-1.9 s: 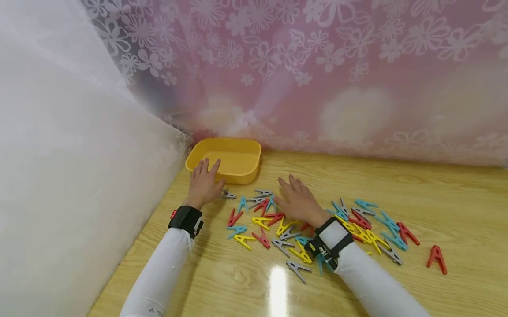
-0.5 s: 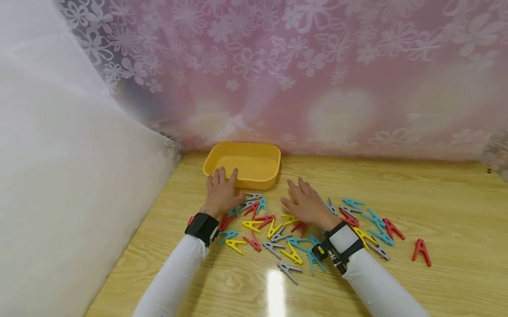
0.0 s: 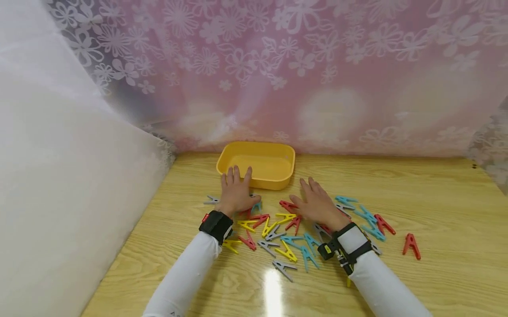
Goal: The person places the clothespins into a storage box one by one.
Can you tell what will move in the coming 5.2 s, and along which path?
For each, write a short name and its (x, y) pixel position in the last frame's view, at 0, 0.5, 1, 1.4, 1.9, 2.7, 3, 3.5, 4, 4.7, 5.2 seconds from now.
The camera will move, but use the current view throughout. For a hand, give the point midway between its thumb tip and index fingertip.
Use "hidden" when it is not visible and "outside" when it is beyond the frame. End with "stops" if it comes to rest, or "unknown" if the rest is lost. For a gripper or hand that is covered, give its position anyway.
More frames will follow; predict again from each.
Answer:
yellow plastic storage box: (256, 164) (280, 164) (289, 165) (297, 165) (295, 165) (298, 166) (299, 169) (295, 171) (297, 173) stops
left hand: (259, 182) (283, 184) unknown
right hand: (299, 187) (318, 186) (330, 186) (334, 186) (324, 187) (336, 176) (339, 170) (322, 172) (326, 166) (327, 166) (345, 178)

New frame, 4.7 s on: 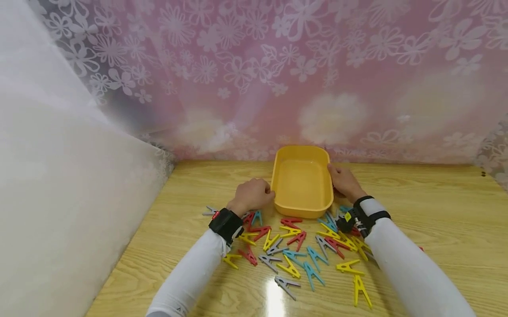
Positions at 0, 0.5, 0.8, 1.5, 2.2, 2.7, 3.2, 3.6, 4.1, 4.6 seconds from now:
red clothespin: (421, 253) (421, 253) (421, 253) (421, 253) (421, 253) (418, 253) (382, 212) (358, 184) (305, 176) (297, 191)
left hand: (272, 197) (277, 175) (284, 166) (282, 176) stops
right hand: (329, 172) (348, 184) (354, 186) (386, 194) (417, 230) (422, 267) unknown

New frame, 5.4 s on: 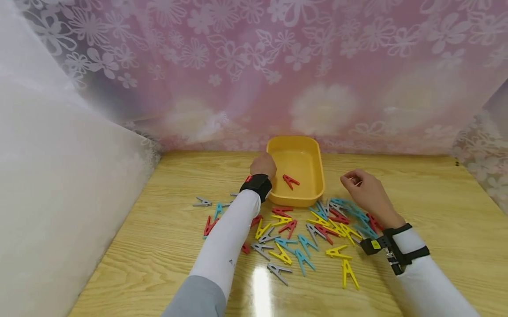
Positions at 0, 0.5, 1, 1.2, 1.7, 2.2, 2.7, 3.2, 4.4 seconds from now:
red clothespin: (373, 222) (373, 222) (376, 221) (381, 223) (382, 223) (356, 185) (313, 168) (299, 174) (298, 176)
right hand: (344, 179) (375, 211) (381, 229) (383, 230) (387, 232) (359, 196) (318, 180) (306, 179) (359, 195)

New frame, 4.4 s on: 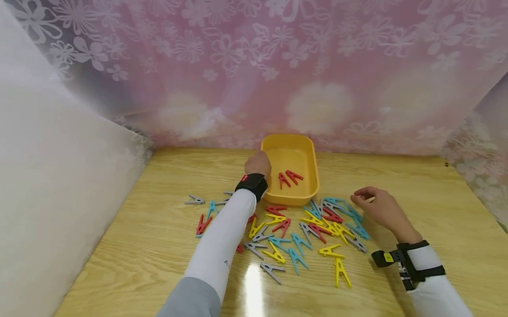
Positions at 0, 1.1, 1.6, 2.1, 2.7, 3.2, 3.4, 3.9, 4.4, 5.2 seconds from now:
blue clothespin: (352, 213) (352, 201) (324, 172) (300, 173) (291, 188) stops
blue clothespin: (360, 230) (360, 230) (360, 230) (360, 230) (360, 230) (360, 230) (360, 230) (360, 230) (356, 216) (317, 174)
right hand: (354, 196) (348, 200) (322, 173) (299, 176) (310, 171) (347, 187) (352, 198) (355, 219) (351, 219) (315, 173)

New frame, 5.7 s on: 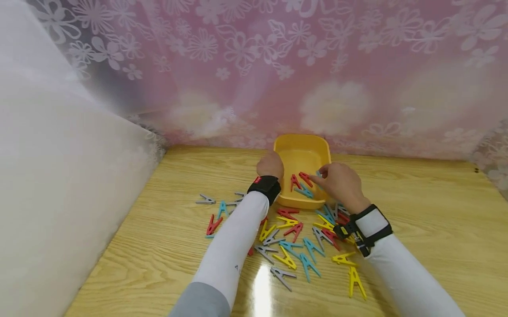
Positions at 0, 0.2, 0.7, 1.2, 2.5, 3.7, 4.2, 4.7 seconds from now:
blue clothespin: (319, 175) (314, 188) stops
blue clothespin: (350, 204) (350, 204) (350, 204) (350, 204) (359, 203) (308, 161) (282, 186) (282, 186)
right hand: (318, 180) (318, 177) (348, 178) (364, 196) (368, 209) (315, 168) (313, 167) (346, 176)

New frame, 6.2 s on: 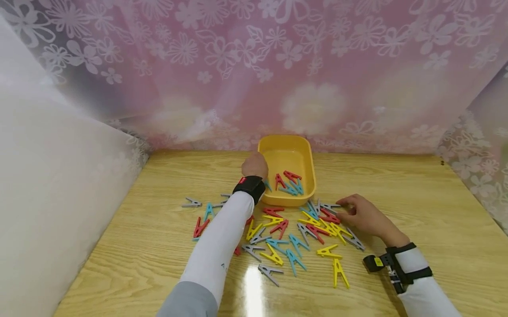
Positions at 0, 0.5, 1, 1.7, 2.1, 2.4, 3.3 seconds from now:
grey clothespin: (329, 208) (335, 180) (306, 165) (293, 178) stops
right hand: (339, 210) (341, 185) (314, 168) (319, 171) (337, 185) (345, 200) (321, 203)

